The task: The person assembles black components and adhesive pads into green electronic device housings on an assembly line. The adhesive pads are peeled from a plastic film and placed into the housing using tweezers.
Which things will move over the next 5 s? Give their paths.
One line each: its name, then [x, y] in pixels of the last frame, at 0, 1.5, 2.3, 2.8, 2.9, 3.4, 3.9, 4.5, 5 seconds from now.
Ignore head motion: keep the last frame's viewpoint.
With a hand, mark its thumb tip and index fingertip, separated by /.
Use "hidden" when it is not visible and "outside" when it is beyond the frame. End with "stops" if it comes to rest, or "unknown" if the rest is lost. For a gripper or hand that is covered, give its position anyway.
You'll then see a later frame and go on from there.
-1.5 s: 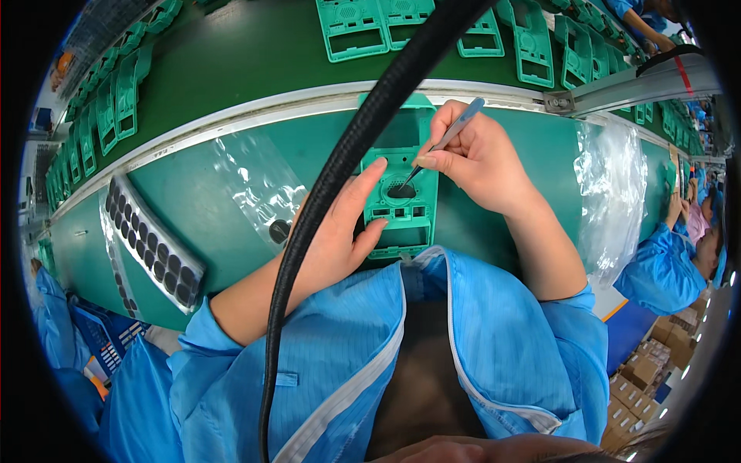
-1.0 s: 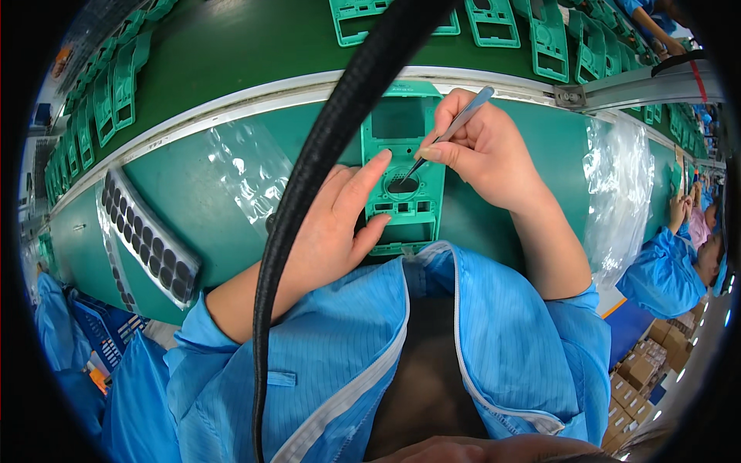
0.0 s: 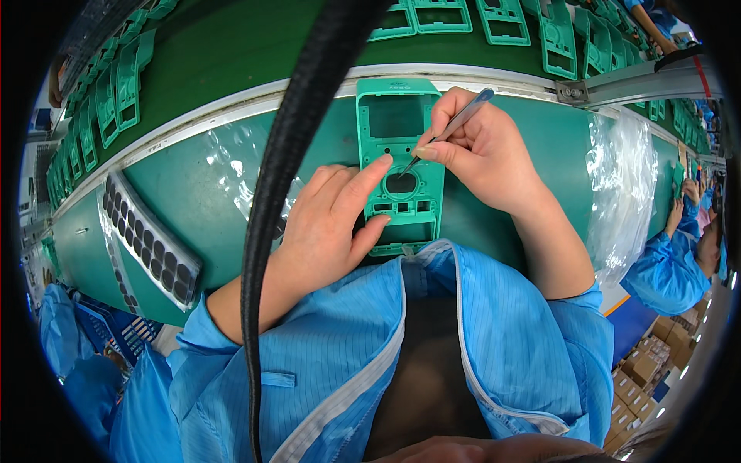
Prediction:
metal tweezers: [447, 132] [447, 134] [446, 135] [445, 134] [447, 134] [481, 127] [462, 150] [457, 141] [461, 132]
green plastic housing: [399, 169] [406, 167] [413, 166] [415, 167] [416, 167] [411, 168] [409, 168] [414, 169] [416, 171]
left hand: [377, 221]/[386, 159] [371, 219]/[401, 193] [372, 222]/[389, 188] [372, 217]/[402, 192] [374, 218]/[403, 191] [371, 221]/[403, 190] [372, 219]/[407, 187] [363, 222]/[405, 192] [371, 220]/[399, 175]
right hand: [423, 148]/[434, 135] [425, 148]/[435, 139] [423, 153]/[437, 140] [424, 153]/[435, 139] [424, 153]/[435, 139] [459, 139]/[477, 122] [444, 172]/[454, 153] [439, 162]/[450, 146] [441, 141]/[456, 126]

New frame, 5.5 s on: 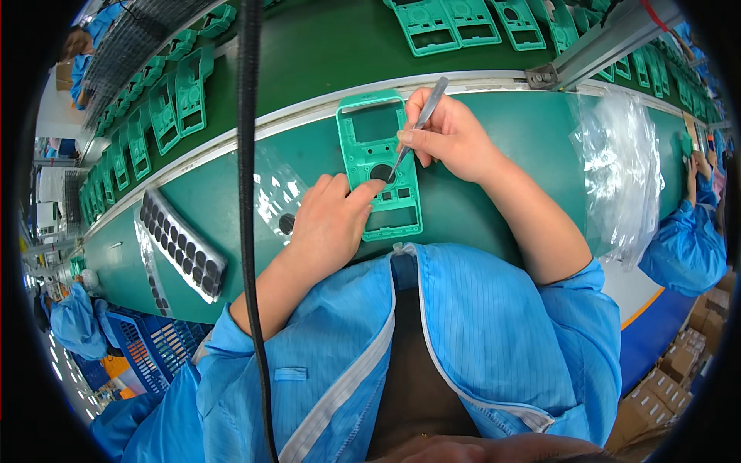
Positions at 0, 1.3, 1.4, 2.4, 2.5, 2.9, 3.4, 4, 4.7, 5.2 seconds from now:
metal tweezers: [417, 128] hidden hidden hidden hidden hidden hidden [348, 157] [341, 158] [354, 139]
green plastic housing: [380, 163] [340, 11] stops
round black adhesive pad: [382, 174] hidden hidden [348, 15] stops
clear film with black pads: [278, 197] [303, 221] [295, 227] [316, 213] [322, 210] [337, 193] [314, 188] [306, 184] [300, 186] [297, 188]
round black adhesive pad: hidden hidden hidden hidden hidden hidden [325, 196] [313, 201] [307, 203] [319, 173]
left hand: [361, 212]/[379, 188] [295, 177]/[284, 152] [300, 173]/[288, 142] [324, 211]/[280, 171] [324, 217]/[294, 178] [351, 175]/[364, 155] [333, 166]/[348, 151] [308, 158]/[336, 156] [305, 159]/[333, 155] [307, 165]/[330, 154]
right hand: [401, 137]/[413, 125] [307, 148]/[292, 127] [277, 170]/[262, 152] [345, 121]/[339, 114] [361, 123]/[355, 120] [441, 164]/[434, 166] [360, 135]/[363, 131] [336, 167]/[343, 160] [328, 166]/[336, 160] [323, 198]/[332, 195]

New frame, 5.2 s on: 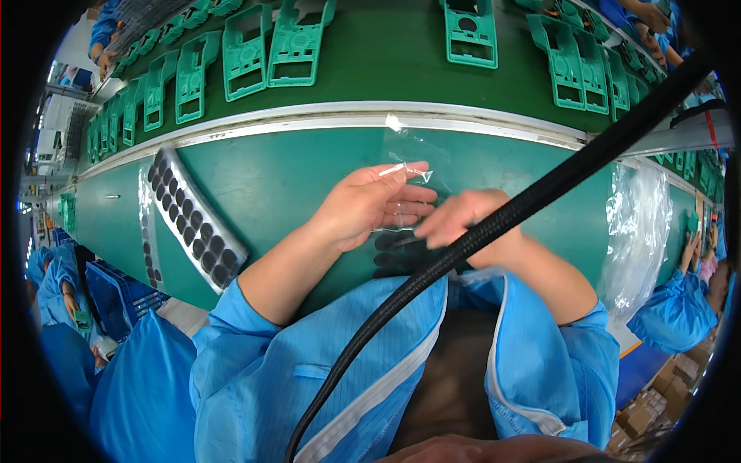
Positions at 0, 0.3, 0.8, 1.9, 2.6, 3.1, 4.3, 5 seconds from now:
metal tweezers: [468, 166] [479, 157] [472, 147] [468, 141] [502, 151] [475, 161] [467, 169] [469, 169]
clear film with black pads: [404, 203] [367, 205] [330, 192] stops
round black adhesive pad: [419, 189] [432, 173] [416, 165] [414, 157] [454, 188] [432, 202] [424, 205] [427, 205]
green plastic housing: [195, 76] [195, 76] [195, 76] [222, 74] [432, 191] [426, 191] stops
green plastic housing: [298, 41] [298, 41] [302, 38] [508, 48] stops
green plastic housing: [247, 52] [247, 52] [248, 43] [412, 26] stops
left hand: [407, 175]/[423, 169] [349, 185]/[330, 137] [267, 64]/[235, 44] [222, 80]/[221, 84] [396, 203]/[384, 156] [393, 206]/[388, 138] [388, 208]/[391, 144] [390, 209]/[392, 144]
right hand: [431, 222]/[443, 222] [475, 150]/[484, 151] [459, 143]/[467, 142] [458, 136]/[467, 135] [487, 155]/[505, 149] [452, 169]/[468, 162] [441, 180]/[457, 176] [443, 180]/[458, 177]

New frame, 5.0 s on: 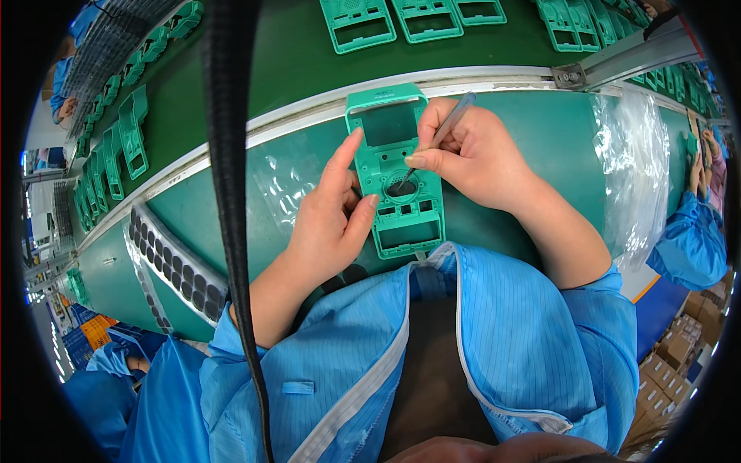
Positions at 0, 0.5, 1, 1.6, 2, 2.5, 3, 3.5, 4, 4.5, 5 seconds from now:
metal tweezers: [437, 140] [438, 138] [438, 139] [435, 141] [438, 137] [414, 134] [405, 156] [436, 153] [409, 158] [420, 175] [405, 200]
round black adhesive pad: [401, 189] [403, 186] [404, 187] [405, 184] [406, 185] [359, 191] [341, 196] [359, 197] [342, 202] [342, 207] [341, 210]
green plastic housing: [396, 175] [398, 174] [398, 174] [397, 172] [398, 171] [374, 178] stops
left hand: [367, 200]/[351, 134] [371, 200]/[354, 134] [371, 200]/[358, 136] [380, 212]/[392, 187] [386, 214]/[390, 185] [344, 218]/[333, 188] [338, 212]/[327, 205] [357, 218]/[345, 201] [346, 213]/[338, 207] [342, 213]/[339, 204] [335, 215]/[334, 205]
right hand: [412, 158]/[427, 151] [414, 158]/[428, 151] [415, 161]/[428, 153] [412, 160]/[429, 154] [416, 160]/[430, 150] [386, 158]/[406, 142] [374, 182]/[391, 173] [407, 168]/[429, 155] [386, 170]/[400, 152] [384, 197]/[395, 182] [368, 214]/[378, 209]

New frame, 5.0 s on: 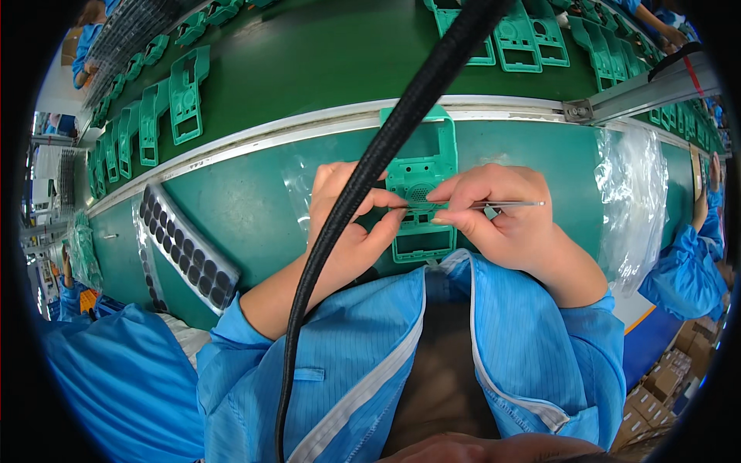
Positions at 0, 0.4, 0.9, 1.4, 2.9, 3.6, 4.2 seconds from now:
metal tweezers: [475, 205] [469, 224] [464, 189] [431, 162] [449, 149] [452, 149] [454, 147]
round black adhesive pad: [408, 208] [398, 212] [419, 207] [412, 201] [426, 201] [429, 199] [432, 196]
left hand: [391, 214]/[394, 204] [390, 217]/[395, 205] [376, 213]/[380, 162] [377, 217]/[381, 160] [399, 217]/[401, 152] unknown
right hand: [440, 213]/[452, 210] [437, 227]/[447, 225] [453, 208]/[471, 192] [424, 164]/[430, 144] [438, 170]/[443, 150] stops

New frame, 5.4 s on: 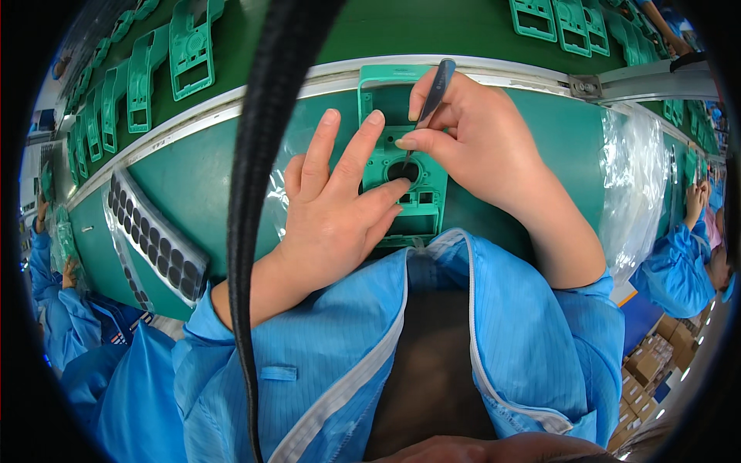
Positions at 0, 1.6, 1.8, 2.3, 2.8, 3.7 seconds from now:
metal tweezers: [426, 115] [493, 76] [463, 135] [512, 151] [457, 164] [473, 29]
clear film with black pads: [276, 191] [276, 191] [276, 191] [276, 191] [276, 191] [312, 202]
round black adhesive pad: [403, 172] [402, 167] [405, 164] [408, 158] [406, 158] outside
green plastic housing: [403, 160] [403, 157] [404, 157] [403, 156] [402, 157] outside
left hand: [379, 211]/[397, 189] [381, 212]/[404, 189] [382, 212]/[403, 187] [384, 206]/[407, 172] [387, 208]/[391, 187] [291, 171]/[269, 121]
right hand: [411, 139]/[421, 116] [443, 100]/[466, 75] [435, 149]/[454, 131] [478, 150]/[495, 135] [437, 180]/[460, 180] [442, 36]/[454, 22]

